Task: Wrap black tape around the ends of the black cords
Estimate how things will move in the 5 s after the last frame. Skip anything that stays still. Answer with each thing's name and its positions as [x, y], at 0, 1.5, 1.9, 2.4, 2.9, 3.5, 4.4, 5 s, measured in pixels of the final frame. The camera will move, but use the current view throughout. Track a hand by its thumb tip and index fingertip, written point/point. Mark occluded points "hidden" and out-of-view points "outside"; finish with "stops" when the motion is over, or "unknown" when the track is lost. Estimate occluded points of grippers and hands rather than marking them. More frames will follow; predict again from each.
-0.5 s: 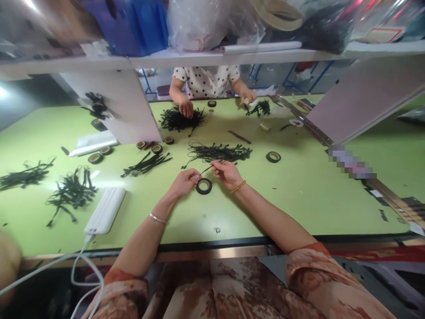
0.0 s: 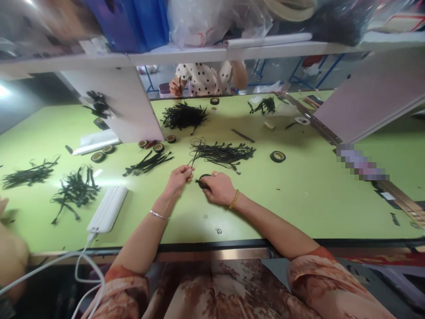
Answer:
black tape roll: [205, 182] [209, 177] [212, 179] [207, 178] [210, 177] [213, 169] [210, 174] [207, 173]
black cord: [193, 161] [202, 173] [209, 171] [210, 169] [219, 177] [215, 179] [203, 171] [211, 171]
left hand: [196, 170]/[193, 170] [205, 175]/[197, 170] [207, 177]/[207, 175] [201, 173]/[201, 177] [207, 180]/[209, 182] [206, 181]/[205, 182] [203, 173]/[200, 179] [199, 174]/[201, 175]
right hand: [204, 191]/[202, 185] [205, 175]/[206, 171] [206, 173]/[210, 171] [214, 170]/[208, 166] [211, 170]/[209, 169] [217, 172]/[215, 160] [208, 181]/[211, 172] [222, 156]/[208, 165]

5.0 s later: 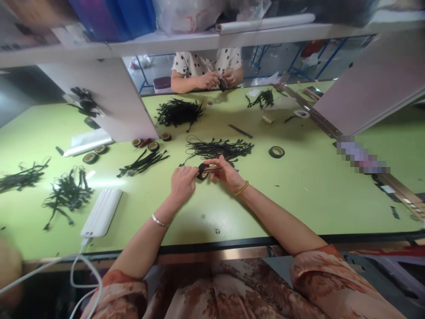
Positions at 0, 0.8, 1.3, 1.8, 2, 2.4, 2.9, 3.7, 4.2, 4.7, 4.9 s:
black tape roll: [203, 172] [205, 170] [211, 176] [213, 173] [211, 176] [209, 176] [206, 177] [209, 178] [209, 173] [211, 171] [216, 170]
black cord: [207, 169] [212, 171] [222, 177] [214, 183] [204, 180] [202, 169] [201, 172] [204, 170] [219, 173] [220, 179] [215, 182]
left hand: [195, 173]/[198, 174] [203, 177]/[202, 179] [208, 192]/[211, 193] [205, 183]/[202, 183] [201, 182]/[201, 184] [200, 173]/[197, 178] [200, 169]/[198, 179] [201, 175]/[199, 179] [207, 182]/[205, 187] stops
right hand: [218, 154]/[204, 164] [237, 147]/[204, 163] [208, 168]/[212, 166] [215, 174]/[214, 163] [214, 182]/[211, 170] [217, 183]/[213, 176] [205, 186]/[208, 177] [205, 186]/[209, 180] [224, 150]/[210, 165] [216, 168]/[214, 159] [219, 169]/[218, 158]

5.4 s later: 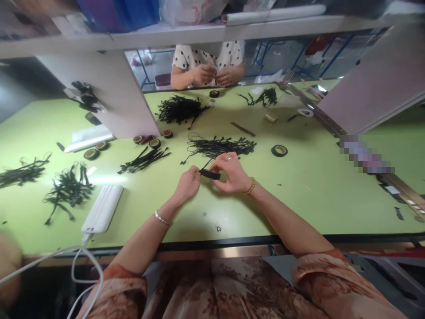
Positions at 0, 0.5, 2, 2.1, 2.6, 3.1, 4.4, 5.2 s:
black tape roll: [211, 175] [212, 175] [213, 171] [213, 170] [216, 169] [210, 172] [212, 175] [213, 164]
black cord: [204, 167] [207, 168] [220, 175] [220, 176] [209, 177] [204, 164] [217, 173] [209, 175]
left hand: [199, 173]/[199, 175] [206, 171]/[202, 178] [211, 182]/[208, 188] [212, 183]/[209, 189] [207, 178]/[205, 184] [203, 166]/[197, 174] [207, 179]/[204, 183] [206, 177]/[204, 184]
right hand: [215, 180]/[212, 173] [208, 171]/[208, 167] [223, 148]/[212, 164] [218, 154]/[213, 161] [220, 172]/[220, 162] [218, 181]/[214, 173] [219, 152]/[211, 164] [214, 170]/[219, 156]

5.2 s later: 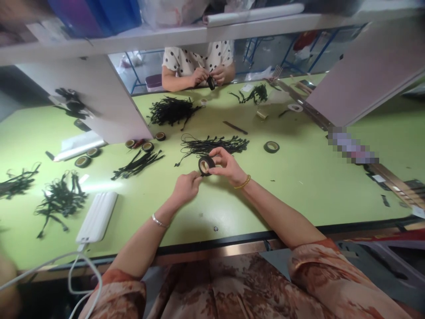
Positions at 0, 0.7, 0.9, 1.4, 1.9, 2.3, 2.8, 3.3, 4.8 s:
black tape roll: [207, 166] [206, 173] [205, 175] [203, 176] [208, 176] [209, 167] [203, 172] [202, 174] [206, 168]
black cord: [204, 176] [199, 165] [200, 166] [203, 169] [211, 184] [209, 177] [196, 169] [197, 165] [197, 175]
left hand: [201, 178]/[199, 185] [197, 170]/[195, 175] [195, 171]/[195, 176] [197, 173]/[196, 180] [209, 185]/[205, 187] [205, 180]/[203, 188] [197, 169]/[192, 177] [192, 170]/[192, 175] [199, 169]/[197, 175]
right hand: [208, 172]/[212, 156] [211, 180]/[208, 167] [207, 185]/[205, 168] [216, 150]/[209, 163] [204, 174]/[205, 166] [209, 165]/[217, 157] [207, 179]/[209, 168] [203, 182]/[205, 173] [205, 173]/[210, 162]

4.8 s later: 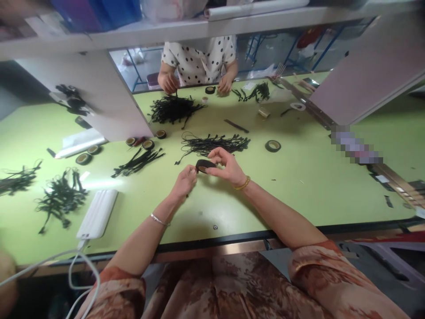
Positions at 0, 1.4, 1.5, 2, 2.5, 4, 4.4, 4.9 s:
black tape roll: [206, 167] [210, 165] [208, 164] [200, 170] [203, 171] [204, 172] [208, 178] [210, 166]
black cord: [197, 174] [209, 177] [202, 174] [193, 165] [196, 168] [197, 168] [201, 173] [206, 178]
left hand: [199, 168]/[196, 174] [205, 179]/[202, 186] [202, 174]/[199, 182] [194, 164]/[190, 171] [197, 168]/[195, 175] [198, 168]/[194, 176] [205, 181]/[206, 184] [205, 179]/[200, 186]
right hand: [205, 172]/[210, 160] [209, 157]/[217, 152] [209, 159]/[216, 153] [201, 173]/[207, 165] [205, 161]/[202, 163] [204, 173]/[203, 164] [200, 171]/[203, 165] [208, 160]/[219, 155]

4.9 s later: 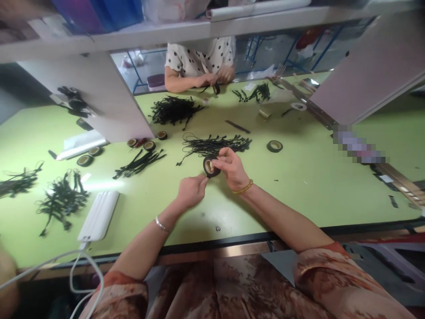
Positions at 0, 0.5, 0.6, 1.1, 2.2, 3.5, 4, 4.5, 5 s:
black tape roll: [212, 167] [202, 170] [202, 170] [205, 174] [207, 182] [202, 177] [198, 182] [202, 182] [202, 182]
black cord: [208, 179] [192, 179] [190, 178] [198, 171] [200, 174] hidden [194, 167] [202, 172] [203, 172]
left hand: [207, 180]/[202, 188] [195, 164]/[192, 173] [196, 166]/[192, 170] [200, 171]/[197, 176] [201, 173]/[196, 180] unknown
right hand: [210, 161]/[221, 156] [204, 174]/[210, 168] [204, 174]/[209, 168] [201, 176]/[200, 168] [198, 178]/[201, 176] [203, 177]/[203, 179] [198, 175]/[199, 176] [201, 165]/[210, 173] [201, 168]/[211, 175]

